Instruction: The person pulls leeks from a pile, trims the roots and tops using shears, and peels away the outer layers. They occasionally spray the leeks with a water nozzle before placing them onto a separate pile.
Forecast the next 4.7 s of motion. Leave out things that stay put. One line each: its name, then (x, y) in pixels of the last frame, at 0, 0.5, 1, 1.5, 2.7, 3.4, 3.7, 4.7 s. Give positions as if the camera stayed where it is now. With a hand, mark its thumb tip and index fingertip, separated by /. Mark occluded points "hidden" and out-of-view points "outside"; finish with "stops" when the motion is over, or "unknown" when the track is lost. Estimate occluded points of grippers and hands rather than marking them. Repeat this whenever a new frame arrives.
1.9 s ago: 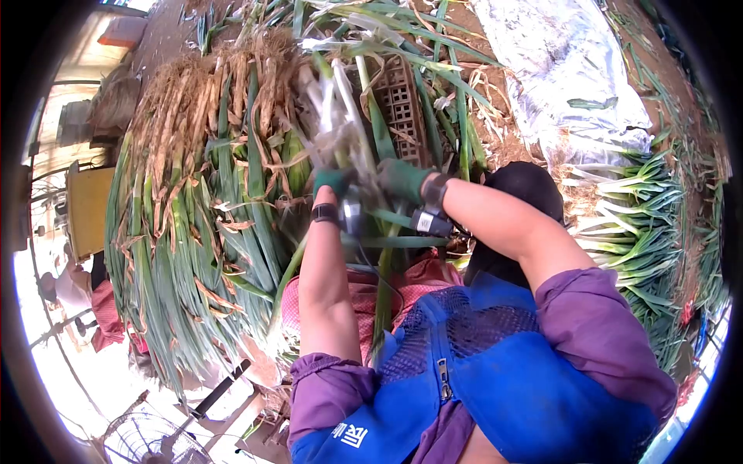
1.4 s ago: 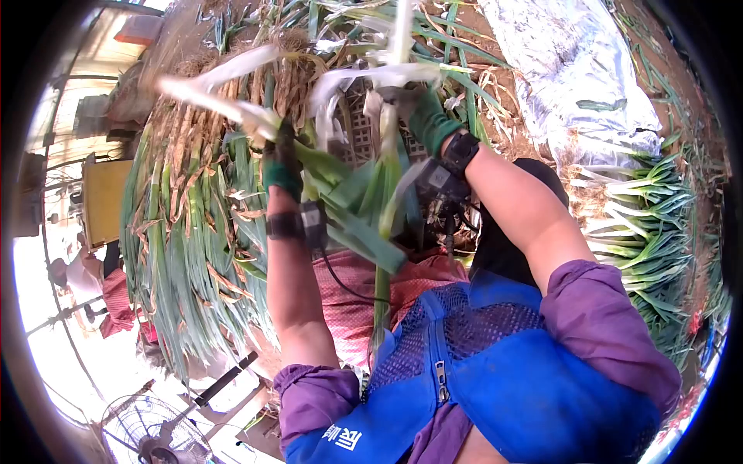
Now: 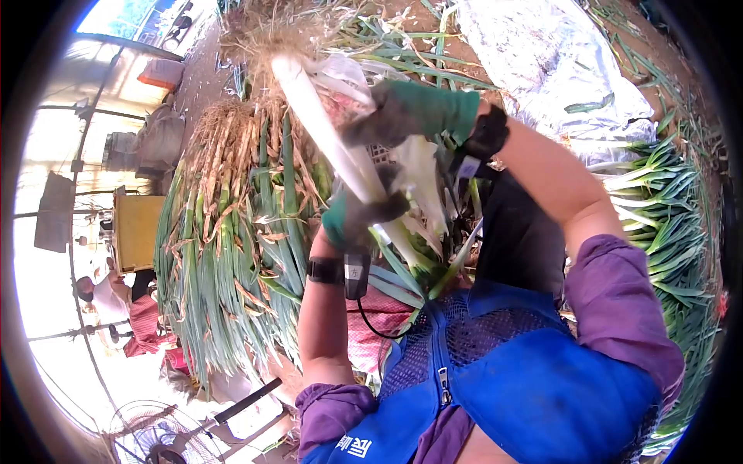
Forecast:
metal spray nozzle with hose: hidden hidden hidden hidden hidden (464, 213) (388, 162) (353, 165)
small bunch of peeled leeks: (369, 191) (313, 221) (186, 225) (383, 126) (638, 216) hidden hidden hidden
strips of leek outer skin: (418, 174) (486, 65) (402, 98) hidden hidden hidden hidden hidden
left hand: (399, 205)/(398, 176) (322, 211)/(320, 201) (140, 187)/(146, 191) (404, 147)/(375, 100) (433, 243)/(433, 257) (469, 260)/(473, 253) (447, 237)/(447, 226) (274, 182)/(259, 184)
right hand: (361, 124)/(345, 118) (457, 17)/(444, 10) (394, 55)/(394, 48) (455, 98)/(425, 73) (611, 237)/(607, 233) (585, 162)/(576, 153) (468, 165)/(455, 150) (359, 190)/(370, 188)

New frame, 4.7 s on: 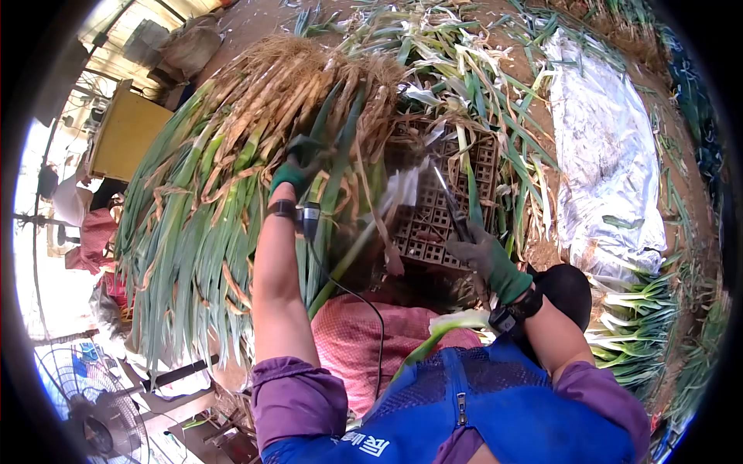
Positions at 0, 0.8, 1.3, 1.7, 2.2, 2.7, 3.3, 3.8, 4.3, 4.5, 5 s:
metal spray nozzle with hose: (453, 209) (442, 207) (445, 216) (462, 231) (477, 228) (480, 239) (456, 246) (480, 247) (518, 281) (535, 269) (482, 314)
long leek with roots: hidden hidden hidden hidden hidden hidden hidden hidden (438, 230) (434, 240) (447, 279)
left hand: (321, 163)/(296, 155) (337, 164)/(328, 162) (417, 214)/(397, 200) (384, 195)/(375, 193) (264, 71)/(281, 63) (298, 235)/(307, 246) (379, 243)/(369, 217) (358, 227)/(341, 212) (449, 289)/(424, 256) (444, 277)/(415, 255) (454, 299)/(450, 289)
right hand: (453, 244)/(457, 242) (451, 246)/(443, 236) (447, 259)/(448, 247) (460, 266)/(456, 251) (472, 259)/(468, 244) (474, 269)/(467, 259) (454, 274)/(450, 259) (474, 285)/(480, 259) (510, 297)/(504, 278) (524, 316)/(527, 290) (490, 348)/(493, 322)

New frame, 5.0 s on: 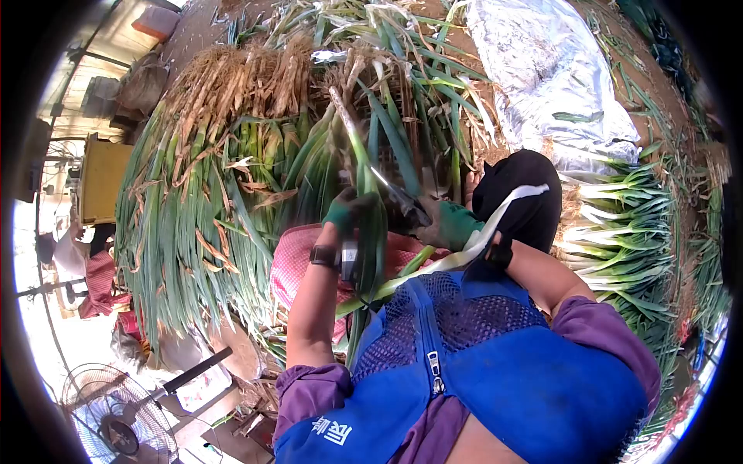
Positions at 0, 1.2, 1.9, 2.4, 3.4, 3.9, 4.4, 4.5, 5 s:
metal spray nozzle with hose: (401, 197) (366, 144) (387, 163) (386, 154) (390, 192) (389, 179) (386, 146) (380, 160) (399, 169)
long leek with roots: hidden hidden (321, 145) (315, 140) (358, 155) (358, 159) (354, 152) stops
left hand: (374, 193)/(373, 189) (365, 215)/(370, 215) (332, 157)/(315, 146) (312, 163)/(301, 149) (353, 169)/(353, 179) (351, 166)/(353, 176) (352, 165)/(357, 177) (352, 165)/(354, 178) (328, 157)/(313, 148)
right hand: (420, 229)/(419, 205) (374, 169)/(388, 158) (401, 187)/(409, 172) (396, 197)/(406, 189) (402, 219)/(409, 208) (396, 202)/(407, 189) (385, 152)/(390, 151) (391, 182)/(399, 176) (404, 199)/(413, 180)

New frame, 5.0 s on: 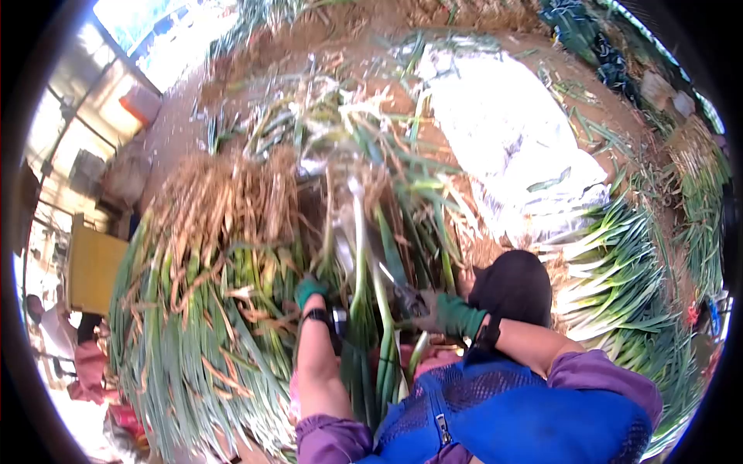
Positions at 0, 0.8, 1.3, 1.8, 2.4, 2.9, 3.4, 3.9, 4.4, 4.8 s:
metal spray nozzle with hose: (404, 292) (396, 295) (389, 326) (388, 325) (357, 243) (362, 264) (400, 235) (412, 263) stops
long leek with roots: (385, 319) (385, 319) (385, 319) (385, 319) (385, 319) (385, 319) (385, 319) (385, 319) (378, 280) (340, 301)
long leek with roots: (361, 284) (361, 284) (361, 284) (361, 284) (361, 284) (361, 284) (361, 284) (363, 286) (350, 259) (331, 283)
long leek with roots: (325, 261) (297, 271) (346, 306) (346, 304) (349, 303) (337, 302) (339, 284) (254, 276) (334, 260) (313, 279)
left hand: (328, 282)/(311, 273) (297, 302)/(291, 298) (348, 325)/(351, 321) (347, 321)/(350, 319) (352, 318)/(349, 318) (335, 326)/(340, 320) (347, 292)/(343, 287) (272, 281)/(262, 279) (354, 265)/(350, 264) (328, 286)/(333, 269)
right hand: (414, 322)/(418, 300) (412, 329)/(415, 315) (410, 357)/(416, 345) (403, 350)/(412, 340) (370, 271)/(376, 271) (375, 292)/(384, 286) (399, 257)/(416, 242) (364, 298)/(364, 293) (366, 277)/(372, 271) (327, 327)/(328, 302)

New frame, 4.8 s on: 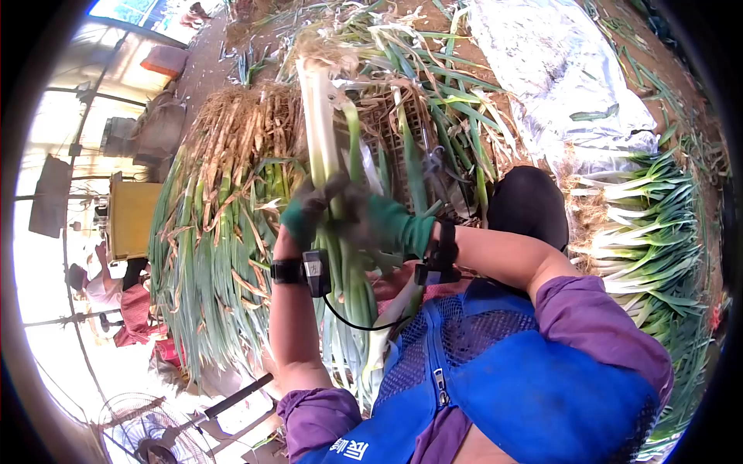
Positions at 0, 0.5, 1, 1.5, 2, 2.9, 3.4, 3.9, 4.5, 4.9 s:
long leek with roots: (337, 197) (337, 272) (364, 250) (342, 250) (348, 250) (184, 304) (105, 308) (482, 185) (682, 246) (639, 287)
long leek with roots: (329, 180) (322, 281) (353, 258) (329, 254) (338, 258) (184, 316) (113, 318) (494, 195) (684, 244) (643, 274)
long leek with roots: (318, 180) (308, 251) (346, 247) (324, 250) (335, 249) (183, 316) (118, 322) (462, 171) (683, 241) (643, 264)
strips of leek outer skin: hidden (373, 127) (484, 75) (402, 86) (368, 75) hidden hidden hidden hidden hidden
left hand: (335, 187)/(342, 171) (337, 273)/(344, 247) (367, 267)/(357, 248) (347, 261)/(339, 247) (353, 260)/(344, 247) (168, 298)/(170, 283) (84, 319)/(69, 299) (496, 176)/(494, 134) (428, 218)/(423, 215) (459, 245)/(452, 247)
right hand: (332, 228)/(337, 204) (338, 110)/(329, 99) (435, 35)/(422, 23) (415, 27)/(393, 6) (370, 102)/(369, 93) (584, 151)/(588, 149) (269, 68)/(238, 20) (512, 132)/(501, 123) (676, 256)/(676, 250) (656, 256)/(650, 254)

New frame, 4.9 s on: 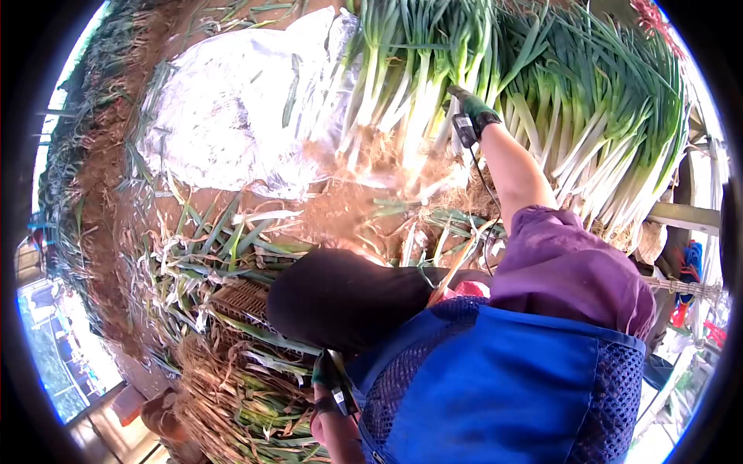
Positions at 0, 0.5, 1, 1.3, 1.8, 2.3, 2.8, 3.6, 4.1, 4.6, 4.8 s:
metal spray nozzle with hose: hidden hidden hidden (263, 430) (253, 433) (233, 377) hidden hidden (260, 394) (260, 394) hidden
large bundle of unpeeled leeks: outside outside outside outside outside outside outside outside outside (248, 463) (259, 448)
left hand: (330, 351)/(332, 353) (360, 333)/(361, 333) (335, 347)/(339, 343) (315, 419)/(312, 421) (284, 451)/(274, 441) outside outside outside outside outside outside
right hand: (450, 85)/(447, 91) (411, 215)/(404, 213) (371, 249)/(374, 248) (286, 440)/(254, 416) (273, 433)/(273, 427) (250, 379)/(242, 358) (223, 442)/(212, 438) (229, 462)/(226, 452) (244, 446)/(240, 442) (230, 458)/(228, 449) (240, 450)/(235, 441)

